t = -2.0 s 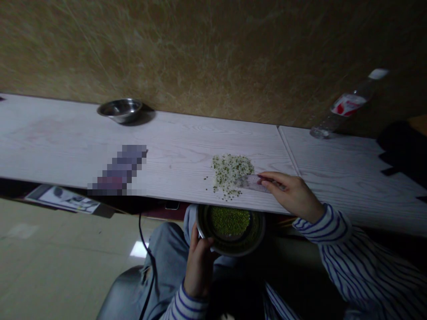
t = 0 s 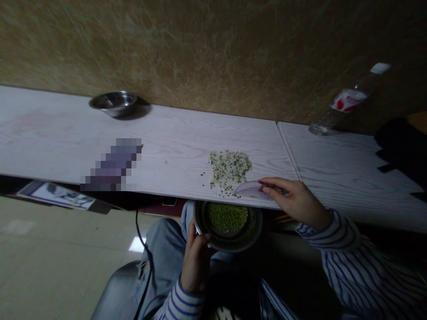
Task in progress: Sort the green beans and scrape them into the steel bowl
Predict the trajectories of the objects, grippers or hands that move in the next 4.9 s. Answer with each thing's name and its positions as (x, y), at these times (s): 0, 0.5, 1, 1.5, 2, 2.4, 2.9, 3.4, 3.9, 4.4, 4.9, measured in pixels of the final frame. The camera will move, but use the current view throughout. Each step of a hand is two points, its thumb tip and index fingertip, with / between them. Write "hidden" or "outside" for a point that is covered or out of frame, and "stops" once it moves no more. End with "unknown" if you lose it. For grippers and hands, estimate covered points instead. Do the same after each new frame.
clear plastic protractor: (251, 190) (251, 192) (247, 190) (249, 189) (249, 190) (249, 184) (244, 185) (244, 189) (244, 185) (240, 190) (238, 188)
right hand: (265, 187)/(255, 183) (264, 190)/(255, 185) (260, 188)/(250, 183) (261, 187)/(252, 182) (260, 188)/(251, 184) (260, 183)/(253, 178) (255, 184)/(247, 178) (256, 186)/(246, 181) (256, 183)/(246, 178) (253, 186)/(242, 182) (251, 184)/(241, 179)

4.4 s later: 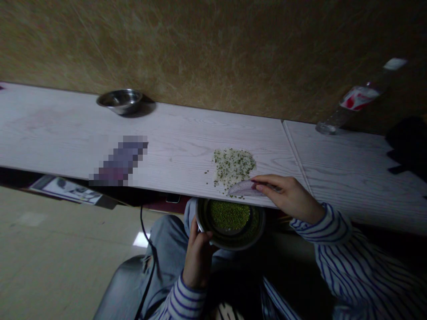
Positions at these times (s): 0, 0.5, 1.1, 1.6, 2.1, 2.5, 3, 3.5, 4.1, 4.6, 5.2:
steel bowl of green beans: (231, 223) (231, 223) (232, 223) (231, 222) (231, 222) (230, 222) (228, 223) (227, 224) (219, 224) stops
clear plastic protractor: (244, 188) (241, 186) (241, 181) (241, 188) (240, 195) (238, 190) (227, 190) (234, 176) (189, 167) (191, 175) (194, 180)
left hand: (211, 229)/(203, 207) (211, 229)/(203, 207) (211, 230)/(203, 207) (210, 229)/(202, 207) (210, 229)/(202, 207) (209, 230)/(201, 207) (208, 230)/(199, 208) (206, 230)/(199, 208) (197, 232)/(191, 210) stops
right hand: (257, 185)/(246, 181) (255, 183)/(245, 178) (254, 179)/(244, 174) (254, 184)/(244, 180) (253, 191)/(242, 186) (251, 188)/(242, 182) (244, 189)/(236, 181) (248, 179)/(242, 170) (196, 160)/(190, 160) (198, 171)/(192, 170) (202, 174)/(196, 173)

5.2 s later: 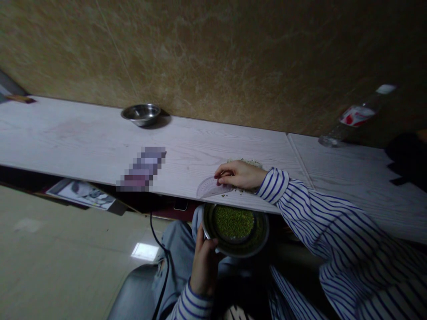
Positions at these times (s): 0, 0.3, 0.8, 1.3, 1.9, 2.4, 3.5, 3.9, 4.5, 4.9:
steel bowl of green beans: (236, 230) (236, 230) (236, 230) (235, 230) (238, 231) (237, 230) (233, 229) (225, 227) (230, 237) (233, 240)
clear plastic protractor: (211, 187) (213, 187) (213, 181) (225, 177) (250, 191) (254, 195) (240, 193) (231, 194) (258, 193) (282, 192)
left hand: (216, 236)/(208, 214) (216, 237)/(208, 215) (216, 237)/(208, 216) (217, 237)/(208, 215) (218, 238)/(210, 215) (217, 238)/(209, 215) (214, 237)/(206, 216) (206, 235)/(199, 213) (208, 246)/(203, 221) (215, 249)/(207, 226)
right hand: (218, 181)/(213, 181) (220, 182)/(215, 181) (222, 178)/(217, 177) (236, 177)/(231, 173) (262, 193)/(254, 187) (266, 197)/(258, 190) (252, 193)/(245, 187) (242, 193)/(234, 188) (272, 192)/(265, 186) (294, 194)/(289, 188)

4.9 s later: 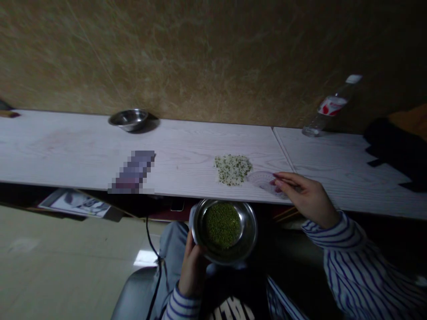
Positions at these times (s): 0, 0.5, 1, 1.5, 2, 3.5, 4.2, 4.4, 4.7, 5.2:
steel bowl of green beans: (225, 231) (231, 231) (228, 229) (228, 226) (230, 223) stops
clear plastic protractor: (264, 181) (268, 182) (258, 179) (256, 159) (253, 152) (245, 160) (242, 164) (241, 164) stops
left hand: (206, 241)/(200, 222) (211, 241)/(204, 220) (210, 239)/(202, 220) (212, 233)/(203, 217) (214, 230)/(203, 213) (220, 229)/(207, 212) stops
right hand: (273, 182)/(271, 177) (278, 181)/(276, 176) (266, 181)/(262, 175) (264, 161)/(262, 154) (256, 152)/(256, 149) (247, 160)/(250, 157) (245, 164)/(247, 160) (245, 164)/(246, 161) stops

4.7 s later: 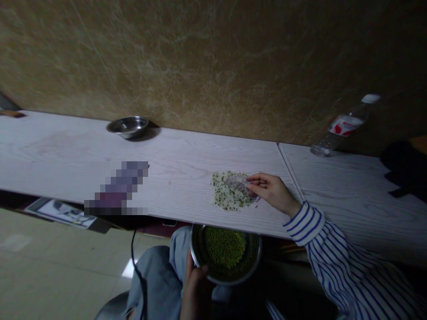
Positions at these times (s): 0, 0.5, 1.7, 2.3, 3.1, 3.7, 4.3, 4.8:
clear plastic protractor: (241, 187) (239, 188) (237, 189) (236, 191) (236, 193) (235, 197) (238, 194) (242, 195)
right hand: (244, 186)/(246, 182) (244, 187)/(244, 183) (243, 191)/(242, 186) (242, 193)/(241, 188) (243, 195)/(241, 191) (244, 197)/(241, 192) (245, 195)/(242, 191) (250, 195)/(249, 191)

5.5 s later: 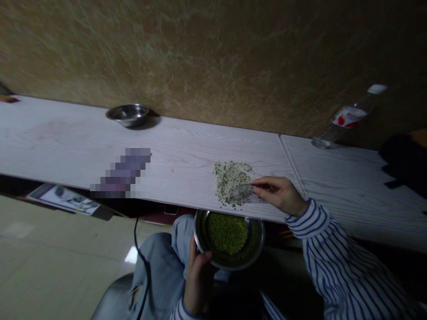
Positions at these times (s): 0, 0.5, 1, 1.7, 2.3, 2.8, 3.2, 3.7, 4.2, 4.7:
clear plastic protractor: (244, 191) (242, 191) (259, 193) (259, 189) (257, 193) (253, 194) (251, 195) (245, 195) (248, 186) (247, 193)
right hand: (252, 189)/(248, 187) (253, 188)/(248, 185) (265, 191)/(262, 187) (265, 187)/(263, 182) (265, 191)/(261, 187) (262, 193)/(257, 189) (259, 193)/(254, 189) (254, 193)/(250, 188) (256, 183)/(253, 180) (257, 192)/(253, 188)

